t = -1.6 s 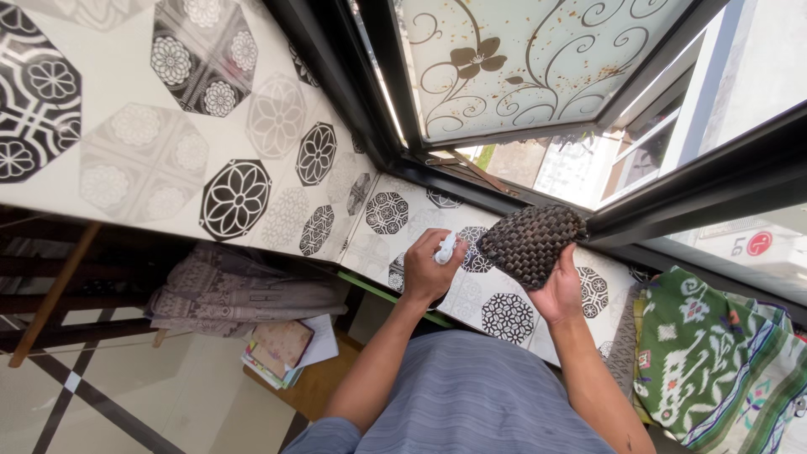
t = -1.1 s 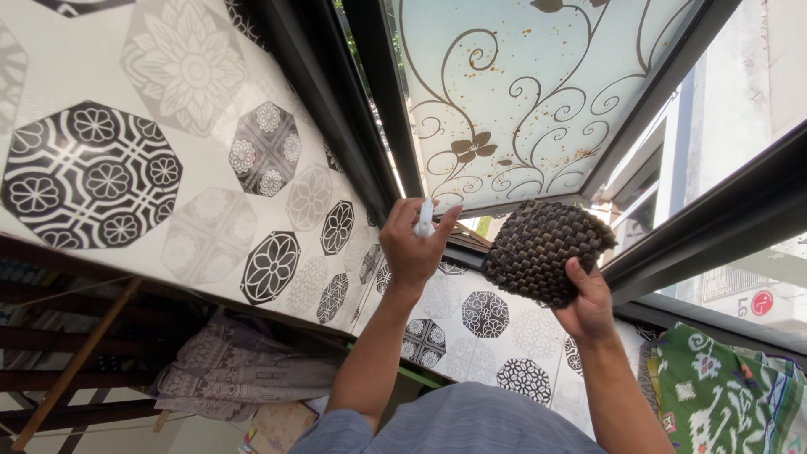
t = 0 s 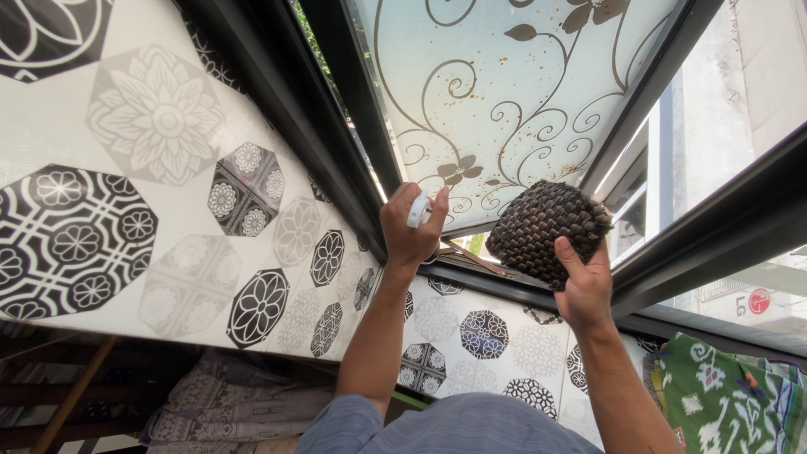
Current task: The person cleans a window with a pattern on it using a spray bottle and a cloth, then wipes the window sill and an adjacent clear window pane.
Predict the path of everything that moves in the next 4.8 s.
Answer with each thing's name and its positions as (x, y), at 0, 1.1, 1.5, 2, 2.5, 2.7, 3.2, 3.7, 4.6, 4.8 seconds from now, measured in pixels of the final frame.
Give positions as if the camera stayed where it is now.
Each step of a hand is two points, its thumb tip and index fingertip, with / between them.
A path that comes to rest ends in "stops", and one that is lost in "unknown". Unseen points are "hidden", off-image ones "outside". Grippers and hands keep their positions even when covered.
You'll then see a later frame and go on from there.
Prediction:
spray bottle with white trigger head: (420, 214) (417, 211) (417, 210) (403, 197) (393, 194) (385, 187) (368, 179) (366, 170) (340, 156) (337, 158)
dark woven cleaning cloth: (546, 232) (529, 228) (524, 233) (512, 220) (528, 180) (521, 106) (466, 112) (429, 34) outside (426, 99)
left hand: (445, 189)/(432, 208) (443, 200)/(434, 194) (439, 201)/(431, 196) (424, 191)/(419, 188) (415, 183)/(411, 180) (407, 176)/(403, 172) (389, 164)/(385, 163) (388, 154)/(386, 153) (362, 137)/(363, 135) (359, 140)/(359, 140)
right hand: (562, 239)/(565, 215) (539, 234)/(547, 213) (534, 239)/(543, 218) (518, 228)/(528, 212) (516, 199)/(539, 195) (481, 141)/(501, 130) (422, 148)/(449, 103) (387, 88)/(399, 32) (368, 56)/outside (387, 133)/(391, 95)

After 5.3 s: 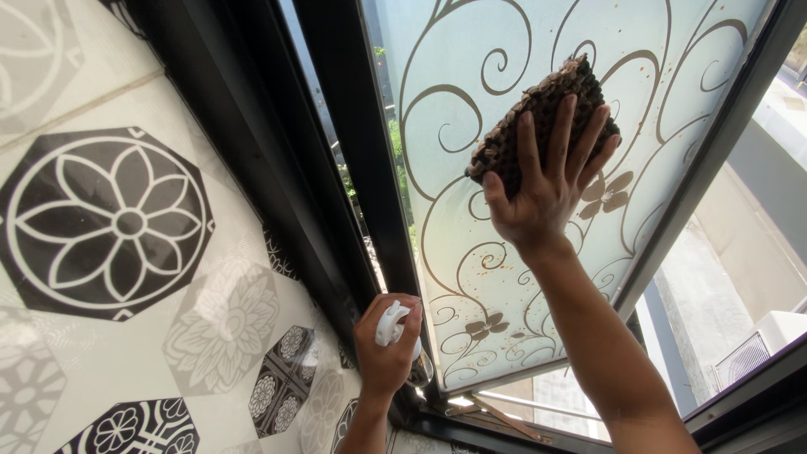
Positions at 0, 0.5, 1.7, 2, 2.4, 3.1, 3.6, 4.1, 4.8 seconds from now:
spray bottle with white trigger head: (396, 327) (391, 328) (405, 327) (419, 329) (419, 326) (405, 333) (417, 326) (425, 317) (450, 311)
dark woven cleaning cloth: (545, 131) (484, 239) (587, 147) (494, 193) (571, 245) (487, 203) (563, 174) (486, 239) (558, 190)
left hand: (418, 307)/(419, 304) (413, 309)/(413, 306) (429, 310)/(433, 307) (443, 312)/(446, 309) (445, 309)/(448, 305) (429, 315)/(432, 312) (440, 308)/(441, 308) (447, 298)/(450, 295) (469, 291)/(470, 286)
right hand: (491, 175)/(520, 115) (441, 273)/(447, 236) (507, 188)/(574, 115) (430, 240)/(461, 168) (513, 272)/(553, 218) (428, 241)/(436, 192) (514, 206)/(528, 148) (445, 268)/(446, 228) (512, 212)/(533, 162)

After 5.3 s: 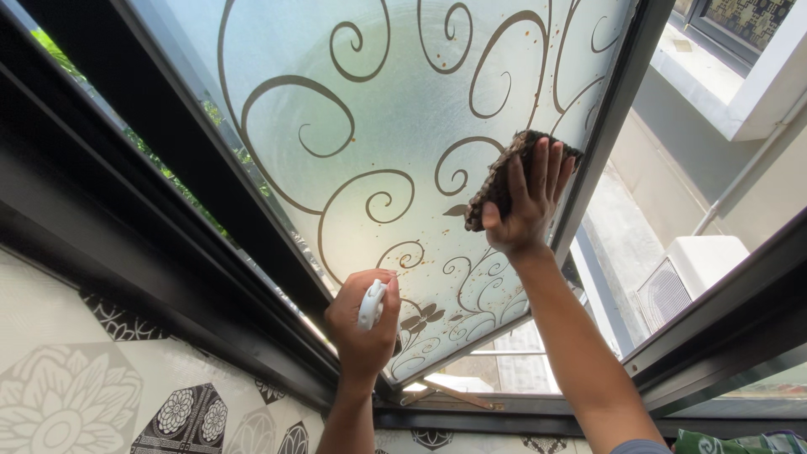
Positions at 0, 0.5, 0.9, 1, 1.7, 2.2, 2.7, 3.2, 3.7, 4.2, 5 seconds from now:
spray bottle with white trigger head: (375, 308) (396, 303) (393, 304) (391, 303) (386, 319) (387, 324) (386, 322) (397, 324) (401, 325) (402, 322) (423, 308)
dark woven cleaning cloth: (522, 179) (489, 209) (532, 144) (505, 154) (513, 227) (527, 150) (496, 218) (462, 173) (533, 175) (484, 224) (498, 171)
left hand: (390, 281)/(390, 278) (418, 279)/(420, 278) (416, 279)/(419, 278) (413, 277)/(417, 276) (409, 293)/(413, 290) (411, 300)/(413, 295) (411, 299)/(415, 294) (421, 302)/(425, 296) (425, 304)/(429, 300) (426, 304)/(430, 301) (452, 291)/(455, 292)
right hand: (491, 208)/(512, 149) (454, 236)/(459, 190) (491, 178)/(509, 116) (461, 187)/(474, 128) (481, 251)/(474, 223) (475, 191)/(488, 134) (450, 261)/(457, 221) (408, 231)/(411, 177) (477, 216)/(495, 162) (436, 267)/(447, 226) (443, 226)/(452, 171)

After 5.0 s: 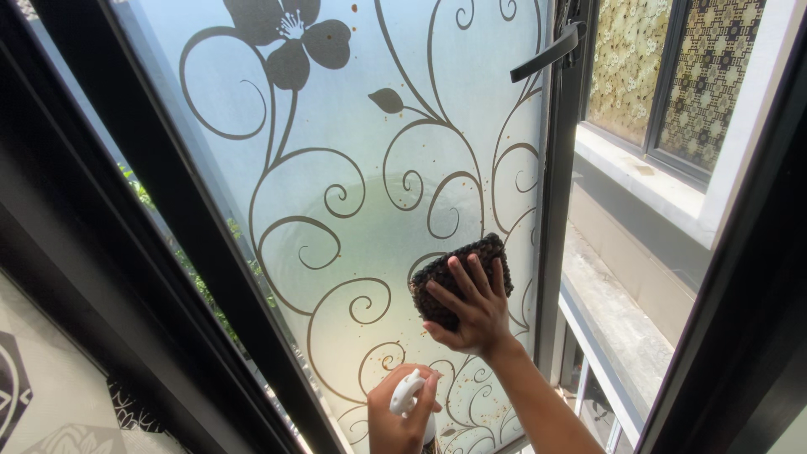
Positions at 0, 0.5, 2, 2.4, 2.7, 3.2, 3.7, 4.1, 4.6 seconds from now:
spray bottle with white trigger head: (410, 396) (397, 367) (287, 389) (302, 427) outside outside outside outside outside
dark woven cleaning cloth: (460, 280) (480, 166) (480, 186) (369, 318) (424, 345) (403, 279) (418, 395) (437, 311) (413, 397)
left hand: (433, 380)/(437, 382) (421, 350)/(426, 352) (314, 368)/(317, 365) (329, 404)/(330, 409) (336, 426)/(338, 436) (361, 447)/(357, 449) outside outside outside
right hand: (423, 324)/(426, 281) (434, 204)/(445, 153) (434, 208)/(461, 152) (327, 359)/(325, 316) (391, 391)/(387, 352) (376, 323)/(377, 277) (387, 433)/(382, 407) (419, 341)/(428, 303) (380, 437)/(376, 409)

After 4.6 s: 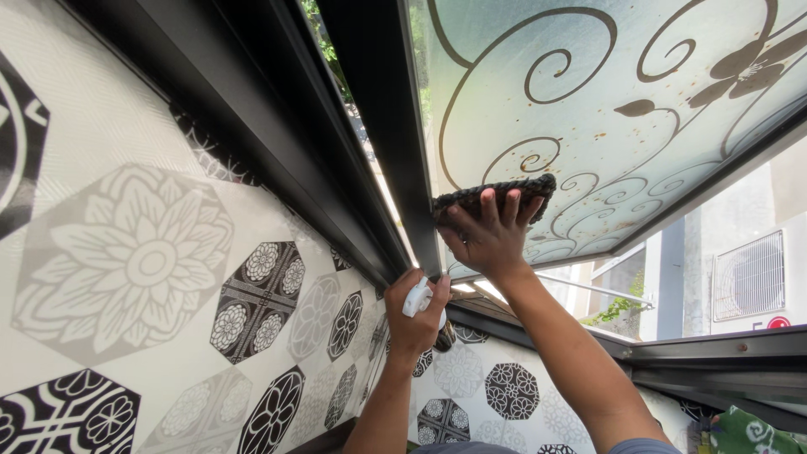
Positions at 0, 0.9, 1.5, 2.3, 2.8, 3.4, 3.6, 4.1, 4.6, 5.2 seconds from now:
spray bottle with white trigger head: (421, 300) (435, 291) (442, 293) (444, 291) (449, 291) (422, 297) (416, 298) (416, 301) (414, 303) (448, 281)
dark woven cleaning cloth: (494, 204) (503, 176) (591, 181) (498, 233) (656, 113) (485, 237) (518, 230) (544, 137) (521, 242) (563, 162)
left hand: (448, 277)/(439, 294) (459, 275)/(456, 277) (465, 275)/(462, 280) (465, 274)/(466, 277) (470, 272)/(471, 275) (442, 277)/(443, 280) (437, 278)/(438, 282) (436, 280)/(437, 283) (435, 285)/(436, 288) (473, 261)/(474, 264)
right hand: (440, 229)/(449, 205) (441, 209)/(456, 178) (537, 203)/(578, 172) (460, 251)/(465, 231) (595, 144)/(665, 90) (449, 255)/(453, 238) (480, 245)/(488, 226) (483, 171)/(517, 121) (483, 257)/(499, 238) (504, 189)/(533, 145)

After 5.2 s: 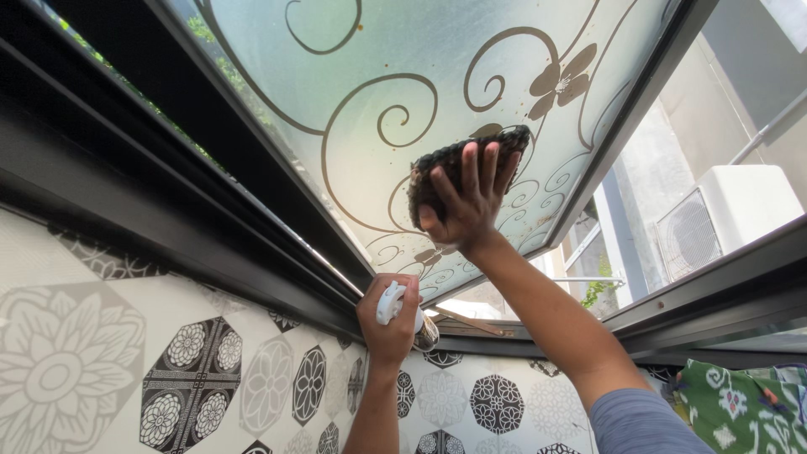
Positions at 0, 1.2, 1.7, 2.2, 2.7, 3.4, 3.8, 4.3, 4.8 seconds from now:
spray bottle with white trigger head: (395, 306) (469, 247) (537, 218) (534, 217) (534, 218) (516, 238) (504, 244) (488, 255) (470, 272)
dark woven cleaning cloth: (467, 173) (514, 203) (516, 208) (521, 207) (512, 209) (606, 97) (620, 99) (608, 123) (559, 202)
left hand: (414, 281)/(416, 284) (508, 226)/(480, 242) (575, 218)/(546, 221) (569, 215)/(539, 223) (572, 213)/(542, 218) (548, 223)/(538, 230) (534, 229)/(525, 235) (513, 239)/(506, 248) (491, 256)/(487, 264)
right hand: (425, 208)/(434, 165) (472, 226)/(496, 196) (481, 220)/(509, 207) (482, 222)/(514, 212) (482, 225)/(501, 211) (561, 131)/(586, 75) (582, 129)/(611, 74) (574, 147)/(613, 94) (538, 216)/(570, 186)

